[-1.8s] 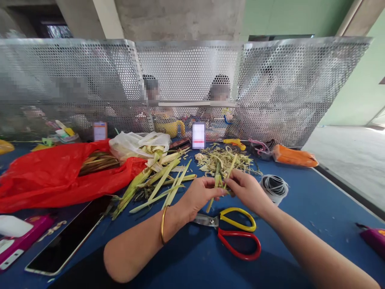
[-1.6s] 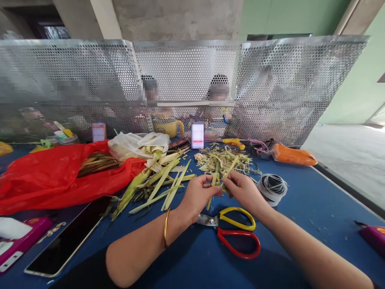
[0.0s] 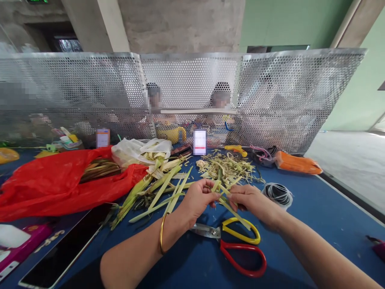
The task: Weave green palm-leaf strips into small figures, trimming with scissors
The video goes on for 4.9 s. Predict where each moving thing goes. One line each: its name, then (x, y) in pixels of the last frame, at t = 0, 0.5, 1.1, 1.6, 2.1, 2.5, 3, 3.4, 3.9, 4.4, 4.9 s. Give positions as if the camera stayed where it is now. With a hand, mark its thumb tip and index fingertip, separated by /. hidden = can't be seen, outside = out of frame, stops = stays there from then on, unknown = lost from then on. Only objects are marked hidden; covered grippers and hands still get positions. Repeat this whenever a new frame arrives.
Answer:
woven green palm-leaf strip figure: (220, 193) (224, 201) (232, 208) (234, 218) (219, 195) (218, 193) (219, 192) (218, 192) (215, 190) (215, 192) (223, 202)
left hand: (222, 196)/(216, 190) (226, 207)/(230, 210) (234, 214)/(236, 220) (240, 229)/(230, 238) (224, 198)/(224, 205) (225, 193)/(220, 200) (226, 192)/(222, 195) (224, 187)/(223, 193) (223, 184)/(219, 190) (223, 189)/(220, 196) (231, 203)/(229, 209)
right hand: (228, 198)/(237, 211) (225, 196)/(231, 197) (233, 173)/(239, 185) (232, 176)/(234, 186) (229, 194)/(229, 204) (222, 201)/(217, 202) (219, 209)/(215, 209) (215, 228)/(206, 220) (224, 192)/(228, 203) (228, 197)/(233, 208) (227, 183)/(231, 191)

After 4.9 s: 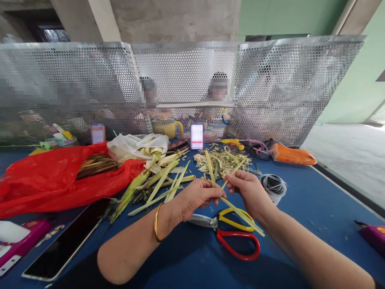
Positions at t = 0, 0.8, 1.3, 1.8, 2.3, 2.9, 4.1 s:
woven green palm-leaf strip figure: (219, 193) (225, 204) (221, 204) (213, 223) (204, 205) (206, 208) (201, 203)
left hand: (227, 194)/(225, 200) (231, 211)/(236, 222) (230, 198)/(228, 216) (219, 227)/(213, 243) (206, 196)/(211, 208) (213, 207)/(211, 210) (203, 193)/(207, 203)
right hand: (222, 174)/(226, 183) (219, 182)/(226, 192) (217, 179)/(220, 190) (204, 201)/(211, 213) (210, 222)/(202, 219) (203, 242)/(196, 242) (213, 194)/(213, 205)

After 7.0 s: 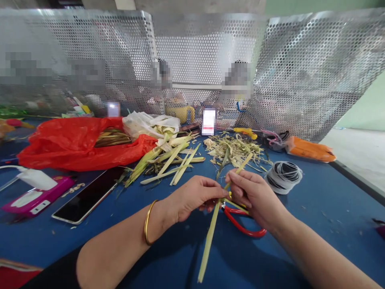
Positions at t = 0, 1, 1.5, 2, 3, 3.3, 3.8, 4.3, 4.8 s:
woven green palm-leaf strip figure: (224, 193) (225, 204) (217, 180) (219, 186) (216, 177) (213, 173) (229, 174) (221, 181) (220, 178)
left hand: (232, 193)/(224, 202) (233, 207)/(229, 219) (218, 166)/(223, 183) (228, 183)/(226, 189) (222, 178)/(222, 177) (219, 172)/(219, 172) (223, 180)/(229, 173) (226, 179)/(229, 180) (224, 178)/(227, 178)
right hand: (230, 171)/(229, 183) (233, 169)/(234, 182) (228, 178)/(226, 173) (232, 168)/(229, 173) (206, 194)/(212, 209) (222, 176)/(223, 185) (235, 169)/(239, 177) (229, 173)/(225, 175) (221, 183)/(218, 192)

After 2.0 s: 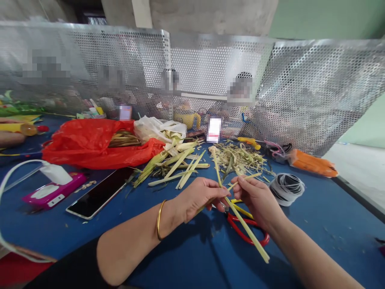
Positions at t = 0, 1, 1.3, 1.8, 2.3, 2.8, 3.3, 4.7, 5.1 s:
woven green palm-leaf strip figure: (224, 193) (222, 184) (219, 180) (234, 182) (227, 188) (225, 185) (225, 189) (218, 181) (219, 181)
left hand: (233, 191)/(231, 196) (227, 185)/(227, 184) (225, 179)/(224, 180) (229, 187)/(234, 181) (232, 187)/(234, 187) (230, 185)/(232, 185) (231, 188)/(232, 190) (218, 179)/(225, 181) (225, 178)/(224, 181)
right hand: (238, 176)/(234, 181) (212, 199)/(216, 215) (228, 183)/(228, 192) (241, 177)/(243, 185) (234, 180)/(230, 182) (226, 190)/(222, 199) (225, 191)/(223, 200) (225, 187)/(223, 189) (224, 189)/(220, 189)

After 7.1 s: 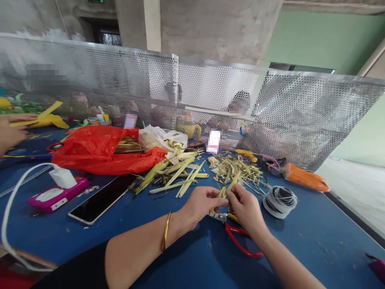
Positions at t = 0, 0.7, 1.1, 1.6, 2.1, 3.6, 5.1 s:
woven green palm-leaf strip figure: (224, 193) (215, 190) (215, 190) (217, 191) (217, 193) (230, 210) (220, 190)
left hand: (230, 199)/(228, 200) (218, 187)/(217, 186) (218, 187)/(217, 187) (217, 194)/(214, 189) (216, 197)/(214, 191) (234, 217)/(231, 224) (224, 197)/(218, 204)
right hand: (227, 190)/(230, 200) (221, 199)/(222, 206) (230, 186)/(226, 189) (222, 193)/(228, 209) (221, 194)/(226, 210) (236, 180)/(238, 190) (214, 211)/(212, 215)

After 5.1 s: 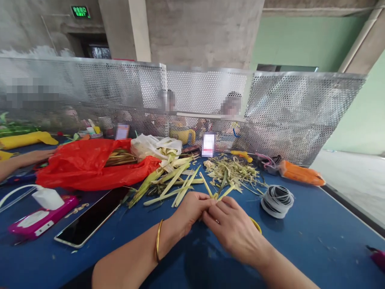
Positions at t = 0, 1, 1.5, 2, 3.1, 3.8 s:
woven green palm-leaf strip figure: (215, 197) (212, 198) (212, 199) (218, 208) (214, 201) (225, 223)
left hand: (220, 204)/(215, 212) (217, 193)/(214, 200) (216, 194)/(213, 197) (225, 206)/(221, 212) (221, 201)/(215, 208) (225, 224)/(220, 239)
right hand: (209, 221)/(208, 225) (207, 233)/(200, 231) (216, 202)/(220, 215) (221, 192)/(222, 203) (222, 202)/(227, 216) (223, 197)/(231, 209)

